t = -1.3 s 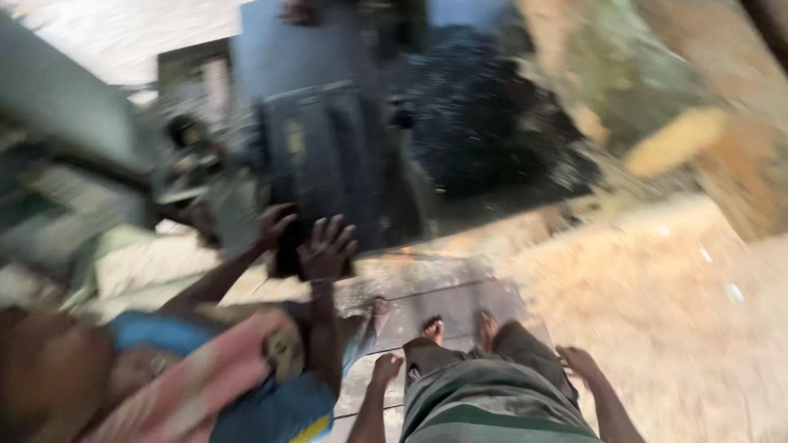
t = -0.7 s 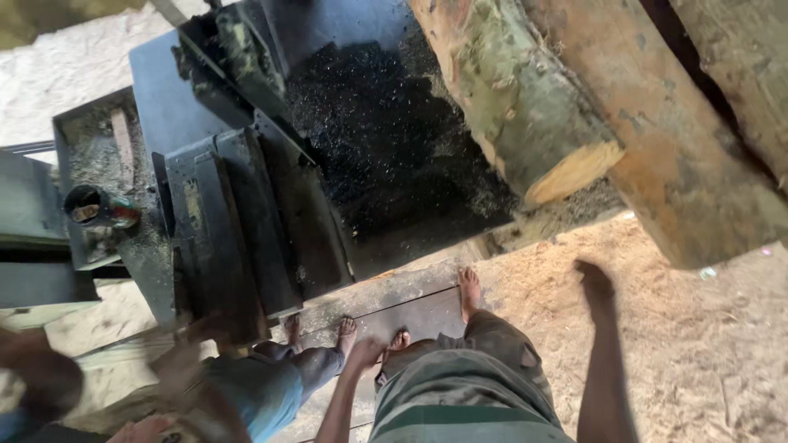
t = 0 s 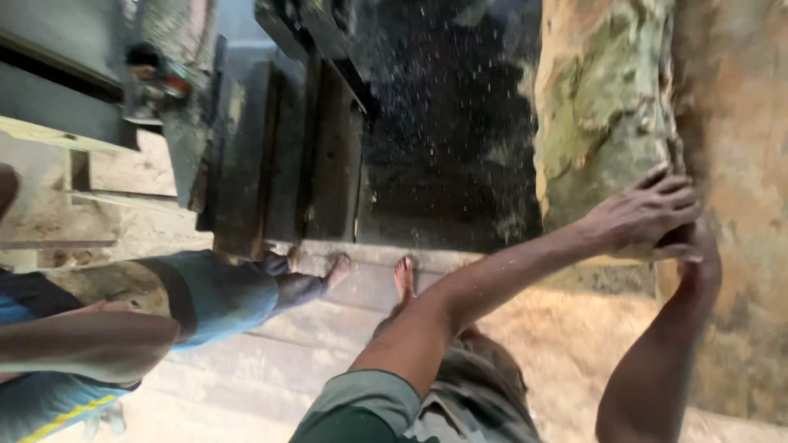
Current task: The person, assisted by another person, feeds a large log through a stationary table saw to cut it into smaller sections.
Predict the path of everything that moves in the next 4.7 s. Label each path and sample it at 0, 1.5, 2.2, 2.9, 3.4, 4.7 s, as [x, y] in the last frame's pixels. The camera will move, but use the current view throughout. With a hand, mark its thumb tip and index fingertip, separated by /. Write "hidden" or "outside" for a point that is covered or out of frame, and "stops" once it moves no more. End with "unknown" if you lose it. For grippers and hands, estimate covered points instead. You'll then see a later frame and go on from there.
large knotty log with greenish bark: [606, 98] [475, 86] [513, 179] [513, 294] [461, 240] [386, 261]
left hand: [694, 261]/[696, 207] [447, 176]/[413, 167] [500, 317]/[443, 271] [422, 380]/[423, 340] [384, 330]/[409, 323] [327, 344]/[356, 346]
right hand: [628, 197]/[634, 189] [518, 197]/[505, 207] [568, 315]/[551, 303] [500, 431]/[510, 413] [478, 377]/[473, 360] [413, 394]/[420, 379]

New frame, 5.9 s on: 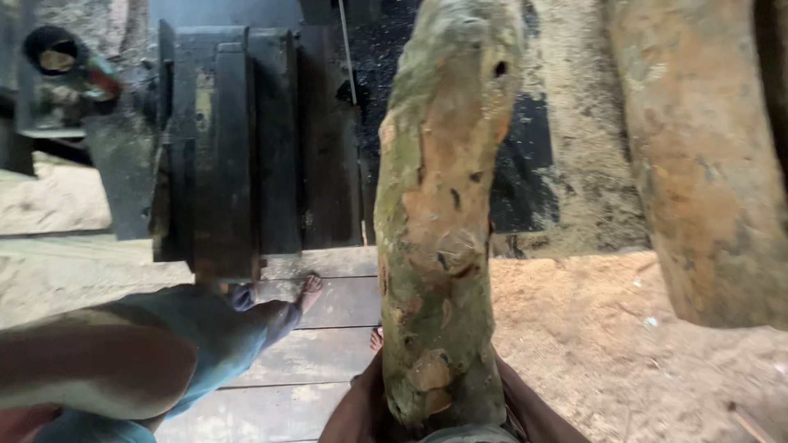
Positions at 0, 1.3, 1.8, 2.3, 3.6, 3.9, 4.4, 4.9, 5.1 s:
large knotty log with greenish bark: [443, 215] [406, 304] [407, 295] [408, 274] [413, 161] [410, 112] [415, 50] outside outside
left hand: [405, 290]/[432, 293] [381, 409]/[412, 398] [383, 397]/[415, 384] [380, 376]/[413, 362] [386, 278]/[420, 265] [381, 239]/[415, 226] [379, 177]/[413, 169] [377, 108]/[414, 112] [377, 93]/[403, 128]
right hand: [467, 315]/[437, 325] [463, 413]/[433, 421] [470, 396]/[439, 403] [471, 375]/[440, 383] [484, 307]/[498, 272] [485, 256]/[501, 226] [486, 176]/[501, 155] [476, 84]/[493, 75] [468, 60]/[490, 53]

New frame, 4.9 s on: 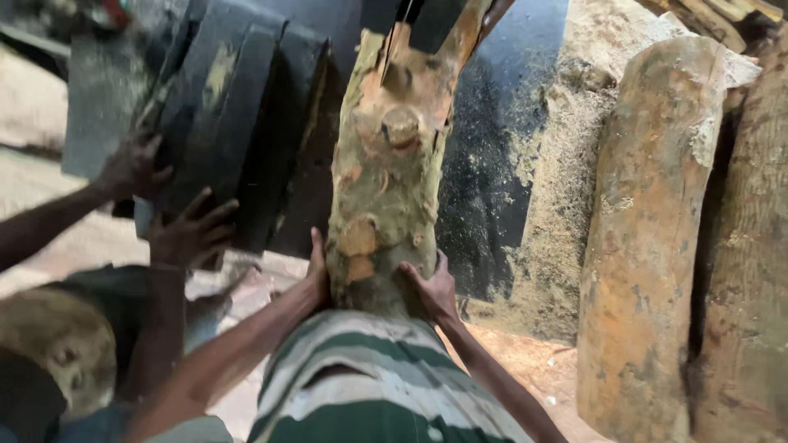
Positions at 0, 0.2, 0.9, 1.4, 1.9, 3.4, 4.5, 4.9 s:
large knotty log with greenish bark: [396, 135] [403, 117] [401, 84] [410, 71] [415, 41] [473, 80] [525, 263] [525, 263]
narrow bark-covered wood slab: hidden hidden hidden hidden hidden [411, 78] [365, 348] [244, 439]
left hand: [316, 234]/[357, 243] [326, 216]/[345, 246] [329, 157]/[342, 201] [325, 126]/[346, 157] [442, 90]/[435, 108] [343, 334]/[345, 320] outside outside
right hand: [406, 273]/[435, 256] [411, 244]/[442, 233] [415, 176]/[439, 178] [426, 125]/[447, 140] [433, 61]/[461, 84] [426, 156]/[455, 121] outside outside

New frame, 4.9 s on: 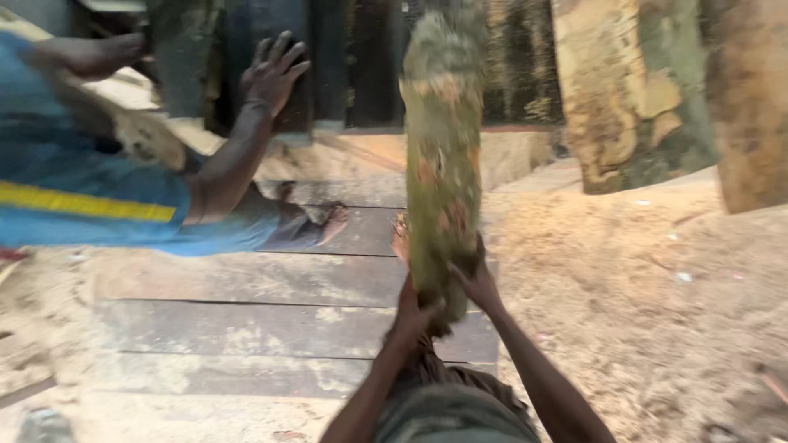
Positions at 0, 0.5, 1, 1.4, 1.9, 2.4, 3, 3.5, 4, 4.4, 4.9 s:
narrow bark-covered wood slab: [443, 166] [424, 176] [428, 2] outside outside outside outside outside outside [476, 43] [479, 67]
long dark guide board: [286, 55] [286, 55] [286, 55] [286, 55] [286, 55] [286, 55] [286, 55] [286, 55] [286, 55] [363, 83] [351, 52]
left hand: [443, 298]/[428, 274] [428, 323]/[423, 309] [437, 162]/[430, 160] [445, 119]/[429, 117] [452, 50]/[432, 68] [401, 146]/[413, 168] [414, 170]/[419, 187] [395, 151]/[391, 166] [415, 200]/[406, 209] [377, 171]/[382, 172] [315, 152]/[329, 144]
right hand: [450, 266]/[481, 231] [437, 288]/[466, 254] [446, 116]/[474, 92] [444, 39]/[474, 13] outside outside outside outside outside [449, 92]/[494, 50] [441, 115]/[491, 75]

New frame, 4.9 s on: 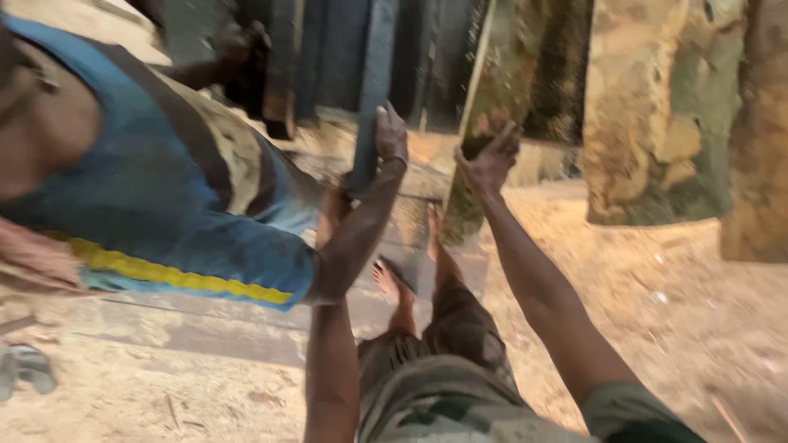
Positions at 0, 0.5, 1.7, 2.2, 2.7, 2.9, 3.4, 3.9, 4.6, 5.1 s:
large knotty log with greenish bark: [662, 92] [662, 92] [662, 92] [662, 92] [662, 92] [662, 92] [662, 92] [662, 92] [662, 92] [584, 62]
narrow bark-covered wood slab: [499, 98] [492, 86] [424, 71] [417, 15] outside outside outside outside hidden hidden
long dark guide board: [376, 80] [379, 53] outside stops
left hand: [324, 195]/[339, 184] [354, 150]/[369, 145] [384, 198]/[388, 213] [399, 172]/[404, 180] [415, 119]/[419, 128] [417, 101]/[433, 115] [373, 247]/[381, 267] [355, 266]/[364, 277] [352, 248]/[350, 257] [572, 144]/[551, 137]
right hand: [454, 147]/[514, 119] [452, 144]/[512, 114] [406, 121]/[448, 87] [411, 27]/outside [415, 67]/[453, 30] [423, 46]/[455, 6] [417, 16]/outside [428, 7]/outside [534, 205]/[570, 211] [686, 153]/[661, 150]

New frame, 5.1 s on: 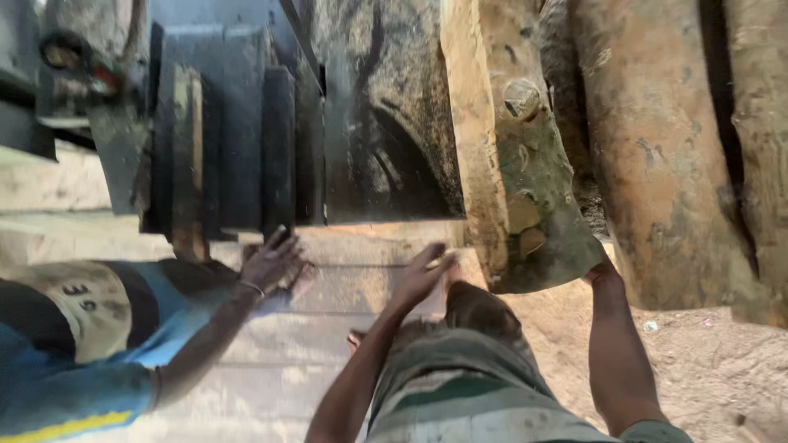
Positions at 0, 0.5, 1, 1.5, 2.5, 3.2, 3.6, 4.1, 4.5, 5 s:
large knotty log with greenish bark: [511, 129] [525, 96] [488, 101] [472, 107] [435, 82] [422, 150] [360, 285] [346, 326] [340, 261] [371, 192]
left hand: [451, 258]/[443, 245] [555, 218]/[485, 204] [474, 218]/[462, 216] [442, 221]/[444, 239] [400, 226]/[424, 224] [376, 247]/[411, 244] [319, 375]/[347, 359] [310, 422]/[344, 412] [305, 363]/[328, 358] [336, 297]/[360, 307]
right hand: [581, 229]/[563, 225] [564, 186]/[535, 190] [531, 204]/[507, 219] [533, 210]/[508, 224] [491, 198]/[472, 197] [478, 224]/[443, 223] [412, 353]/[389, 351] [410, 397]/[386, 398] [411, 335]/[400, 331] [441, 277]/[427, 281]

